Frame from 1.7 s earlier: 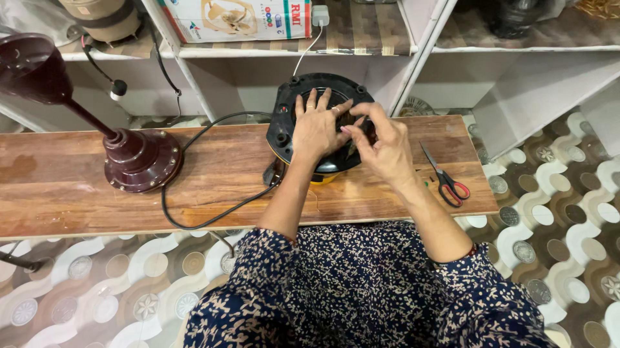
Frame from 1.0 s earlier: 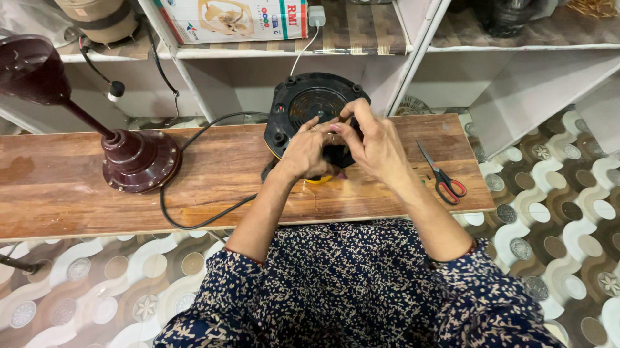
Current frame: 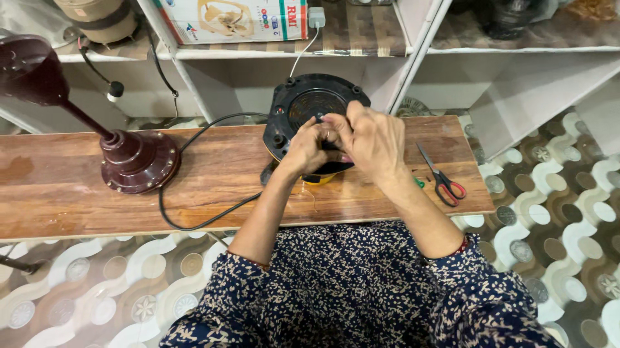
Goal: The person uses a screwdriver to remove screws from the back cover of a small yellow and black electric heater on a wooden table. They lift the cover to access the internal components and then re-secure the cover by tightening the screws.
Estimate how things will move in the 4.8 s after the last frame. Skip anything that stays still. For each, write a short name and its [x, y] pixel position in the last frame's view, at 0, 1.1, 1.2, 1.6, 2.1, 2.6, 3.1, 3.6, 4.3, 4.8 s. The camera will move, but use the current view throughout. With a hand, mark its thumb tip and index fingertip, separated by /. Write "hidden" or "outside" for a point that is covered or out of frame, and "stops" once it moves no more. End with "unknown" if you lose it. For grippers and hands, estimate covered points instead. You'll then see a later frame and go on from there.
dark-handled screwdriver: hidden hidden hidden [343, 127] [365, 124] [349, 118] [355, 124] [360, 126] [355, 134] [359, 131]
left hand: [346, 162]/[340, 149] [348, 164]/[343, 151] [346, 163]/[338, 150] [346, 162]/[329, 149] [349, 158]/[342, 147] [347, 154]/[338, 146] [347, 157]/[348, 145] [320, 123]/[315, 98] [330, 124]/[278, 83] [332, 125]/[275, 80]
right hand: [323, 115]/[352, 124] [341, 114]/[365, 119] [332, 114]/[357, 118] [342, 127]/[332, 115] [338, 122]/[362, 118] [346, 123]/[347, 101] [340, 128]/[359, 121] [344, 118]/[357, 115] [343, 124]/[346, 145] [349, 121]/[349, 141]

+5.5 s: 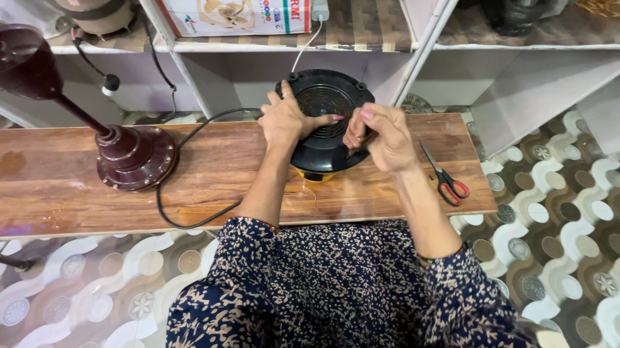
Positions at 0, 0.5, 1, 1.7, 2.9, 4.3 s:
dark-handled screwdriver: [362, 141] [358, 140] [363, 140] [357, 132] [394, 108] [371, 99]
left hand: [338, 123]/[279, 80] [330, 124]/[279, 81] [340, 124]/[280, 81] [329, 122]/[278, 81] [338, 124]/[280, 80] [298, 110]/[273, 95]
right hand: [369, 109]/[360, 135] [353, 128]/[350, 138] [394, 95]/[384, 94] [347, 130]/[355, 135] [382, 98]/[385, 98] [351, 105]/[369, 100]

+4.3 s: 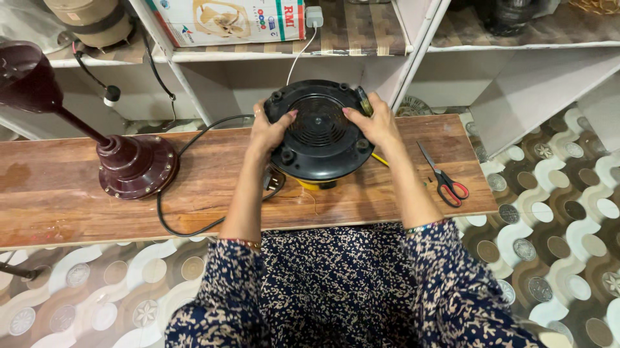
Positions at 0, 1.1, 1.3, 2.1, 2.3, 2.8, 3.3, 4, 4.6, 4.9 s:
dark-handled screwdriver: [365, 103] [366, 99] [364, 98] [406, 94] [381, 110] [363, 126] [363, 133] [356, 152] [350, 152] [347, 153]
left hand: [293, 116]/[269, 102] [296, 131]/[249, 132] [299, 132]/[243, 122] [357, 133]/[326, 109] [355, 133]/[326, 105] stops
right hand: [345, 110]/[363, 104] [345, 122]/[365, 106] [346, 120]/[359, 99] [395, 92]/[385, 94] [382, 116]/[367, 119] [359, 132]/[368, 86] [360, 139]/[359, 112] [369, 153]/[363, 150] [335, 149]/[356, 131] [347, 145]/[346, 122]

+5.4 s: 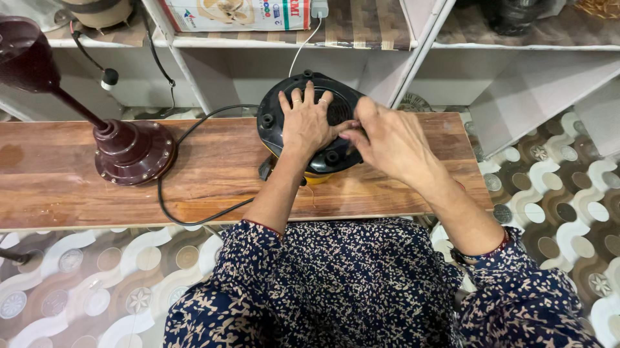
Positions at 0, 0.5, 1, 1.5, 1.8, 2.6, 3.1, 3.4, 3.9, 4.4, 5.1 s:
right hand: [346, 135]/[365, 120] [351, 134]/[366, 126] [352, 131]/[364, 120] [352, 134]/[361, 121] [345, 133]/[365, 122] [353, 136]/[353, 118] [349, 143]/[351, 122] [350, 121]/[365, 119] [357, 138]/[359, 125] [357, 146]/[352, 127] [346, 140]/[360, 121]

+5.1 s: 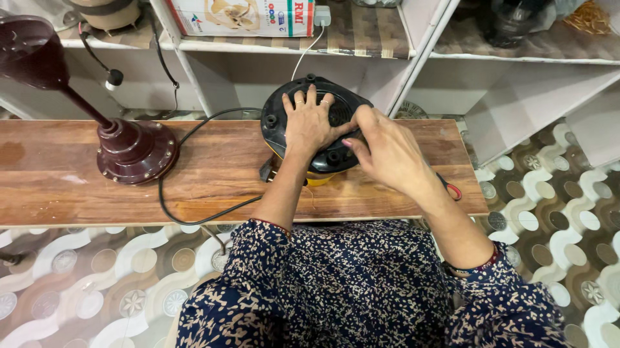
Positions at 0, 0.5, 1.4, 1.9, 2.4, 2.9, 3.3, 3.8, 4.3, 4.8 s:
dark-handled screwdriver: hidden [353, 146] [366, 130] [352, 131] [349, 134] [360, 131] [359, 130] [377, 132] [384, 136] [378, 133]
left hand: [356, 125]/[330, 97] [353, 129]/[328, 98] [350, 128]/[328, 97] [347, 123]/[325, 100] [347, 126]/[326, 97] [346, 123]/[327, 98] [337, 129]/[326, 100] [330, 113]/[321, 98] [283, 104]/[261, 94] [284, 108]/[263, 99]
right hand: [347, 141]/[361, 123] [360, 140]/[361, 125] [347, 124]/[371, 120] [338, 133]/[347, 122] [346, 130]/[351, 114] [348, 119]/[365, 127] [338, 123]/[342, 125] [377, 115]/[372, 114] [365, 128]/[377, 129] [362, 124]/[375, 123]

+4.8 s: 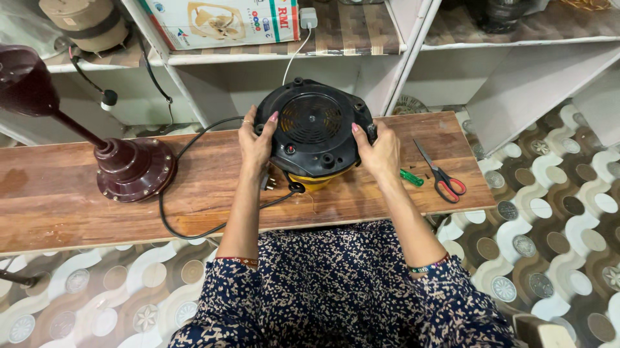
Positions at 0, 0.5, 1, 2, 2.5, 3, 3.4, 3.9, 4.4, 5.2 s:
dark-handled screwdriver: [372, 133] [372, 139] [374, 128] [367, 125] [333, 142] [337, 140] [375, 111] [367, 111] [391, 136] [392, 142]
left hand: [275, 116]/[254, 107] [274, 120]/[255, 110] [280, 122]/[254, 110] [286, 131]/[253, 118] [286, 132]/[255, 110] [338, 122]/[322, 94] [317, 107]/[299, 84] [318, 116]/[269, 94] [322, 118]/[270, 91] [341, 129]/[304, 83]
right hand: [354, 126]/[368, 124] [358, 129]/[373, 118] [359, 117]/[364, 107] [356, 119]/[366, 116] [325, 134]/[336, 138] [330, 133]/[336, 128] [357, 107]/[370, 102] [343, 105]/[364, 103] [343, 104]/[367, 108] [344, 103]/[370, 108]

